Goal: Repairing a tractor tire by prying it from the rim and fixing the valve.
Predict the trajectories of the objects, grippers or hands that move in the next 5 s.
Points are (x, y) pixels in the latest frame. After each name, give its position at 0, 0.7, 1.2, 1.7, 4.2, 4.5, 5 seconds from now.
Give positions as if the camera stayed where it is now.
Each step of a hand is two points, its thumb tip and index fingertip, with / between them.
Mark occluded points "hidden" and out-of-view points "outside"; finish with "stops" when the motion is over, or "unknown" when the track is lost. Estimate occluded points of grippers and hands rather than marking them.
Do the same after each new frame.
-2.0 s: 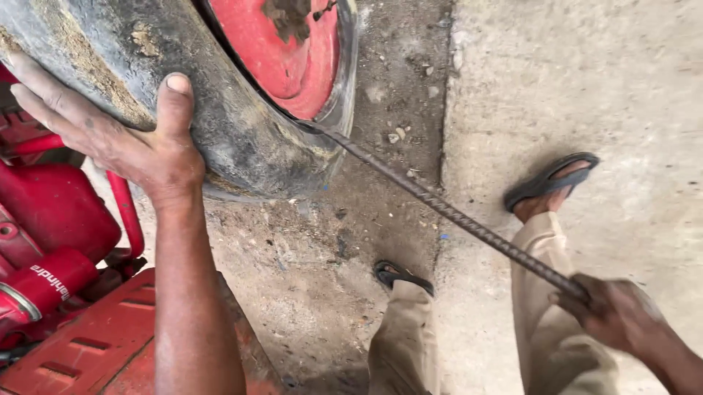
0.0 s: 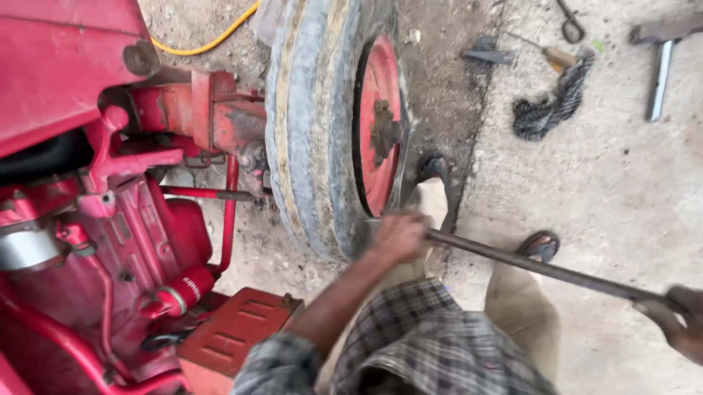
long ribbed steel pry bar: (516, 261) (509, 198) (454, 143) (436, 127) hidden (388, 245) (359, 254)
left hand: (425, 244)/(419, 231) (443, 198)/(433, 189) (421, 174)/(410, 161) (425, 177)/(420, 175) (288, 112)/(230, 82) (302, 92)/(235, 70) (294, 81)/(221, 55)
right hand: (625, 318)/(653, 326) (581, 217)/(619, 207) (460, 138)/(489, 108) (426, 99)/(450, 93) unknown

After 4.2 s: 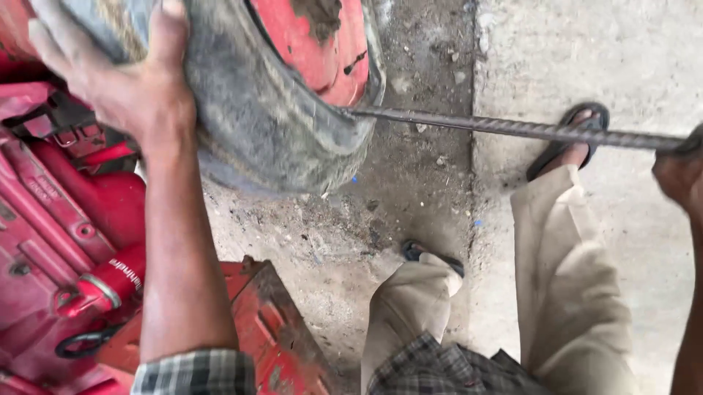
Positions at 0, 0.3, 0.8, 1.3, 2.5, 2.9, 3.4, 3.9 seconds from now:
long ribbed steel pry bar: hidden (386, 199) (351, 220) (372, 232) (368, 243) (359, 233) (382, 240) (390, 204)
left hand: (182, 47)/(44, 7) (197, 0)/outside outside (319, 131)/(312, 90) (329, 165)/(316, 132) (261, 107)/(251, 98) (165, 75)/outside (162, 106)/outside

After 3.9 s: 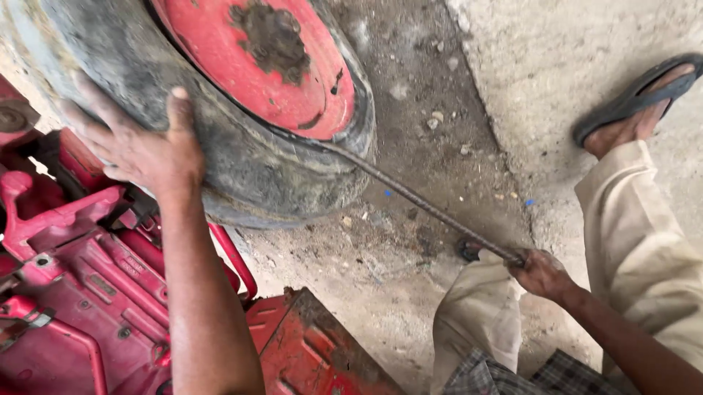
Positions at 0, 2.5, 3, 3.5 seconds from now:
long ribbed steel pry bar: (417, 201) (522, 245) (533, 239) (495, 193)
left hand: (184, 115)/(78, 94) (410, 206)/(401, 197) (418, 220)/(411, 207) (418, 189)/(404, 189)
right hand: (509, 268)/(501, 267) outside outside (578, 219)/(663, 186)

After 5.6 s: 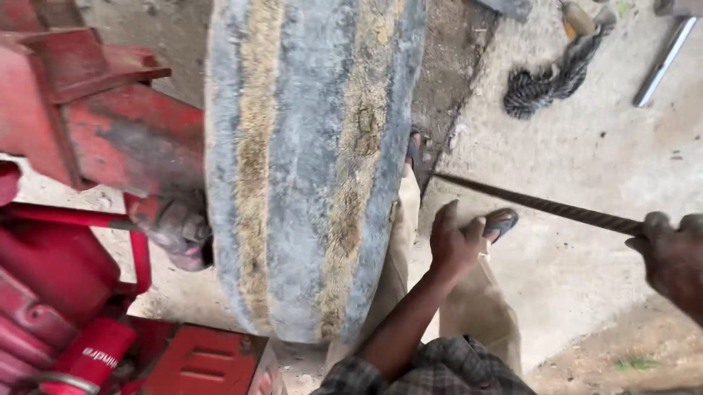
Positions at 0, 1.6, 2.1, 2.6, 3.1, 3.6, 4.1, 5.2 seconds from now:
long ribbed steel pry bar: (555, 208) (620, 41) (671, 310) stops
steel-handled sledge hammer: (670, 46) (670, 46) outside outside outside (638, 223) (541, 223) outside
tractor tire on red rim: (313, 159) (313, 159) (313, 159) (308, 100) (331, 97) (390, 66) stops
right hand: (636, 236)/(653, 232) (638, 67)/(644, 71) unknown

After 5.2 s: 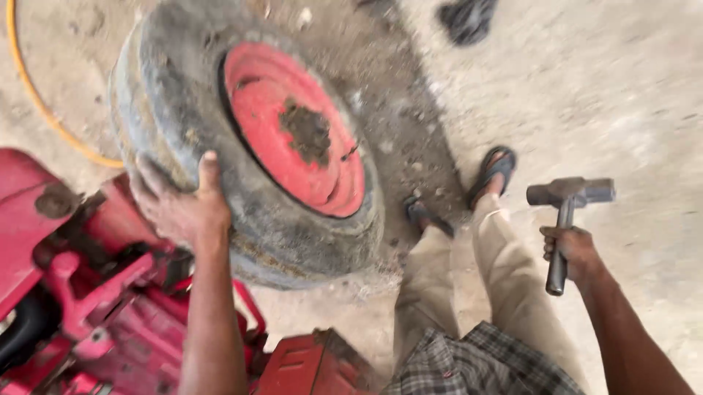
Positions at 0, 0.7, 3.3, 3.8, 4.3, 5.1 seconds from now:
steel-handled sledge hammer: (566, 217) (643, 192) hidden hidden hidden hidden
tractor tire on red rim: (253, 143) (253, 143) (289, 264) (286, 304) (263, 277) (278, 321)
left hand: (212, 156)/(130, 161) (225, 169)/(129, 155) (388, 327)/(387, 354) (348, 368)/outside (309, 392)/outside (287, 391)/outside
right hand: (540, 231)/(538, 234) (658, 231)/(663, 215) (176, 202)/(120, 165) unknown

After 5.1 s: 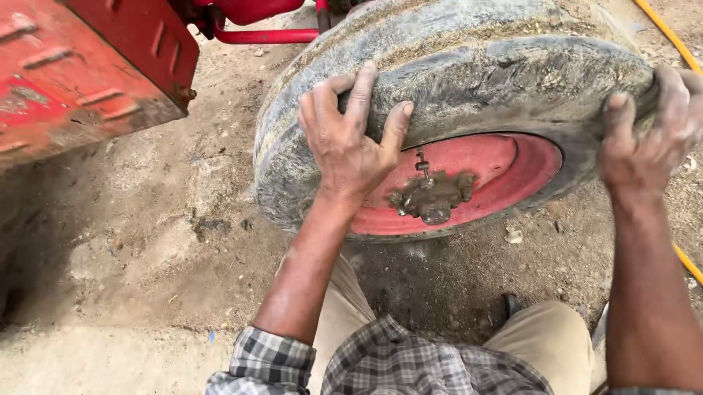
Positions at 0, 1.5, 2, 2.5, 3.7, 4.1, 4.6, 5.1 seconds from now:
tractor tire on red rim: (445, 126) (419, 107) stops
left hand: (405, 106)/(366, 58) (423, 137)/(428, 132) (418, 142)/(428, 137) (417, 145)/(432, 139) (414, 139)/(430, 142) (416, 158)/(420, 145) (410, 152)/(443, 147) (418, 158)/(436, 160)
right hand: (619, 104)/(656, 82) (424, 153)/(420, 150) (420, 161)/(419, 156) (427, 165)/(422, 160) (434, 155)/(416, 164) (426, 160)/(436, 148) (431, 170)/(440, 157) (440, 174)/(454, 176)

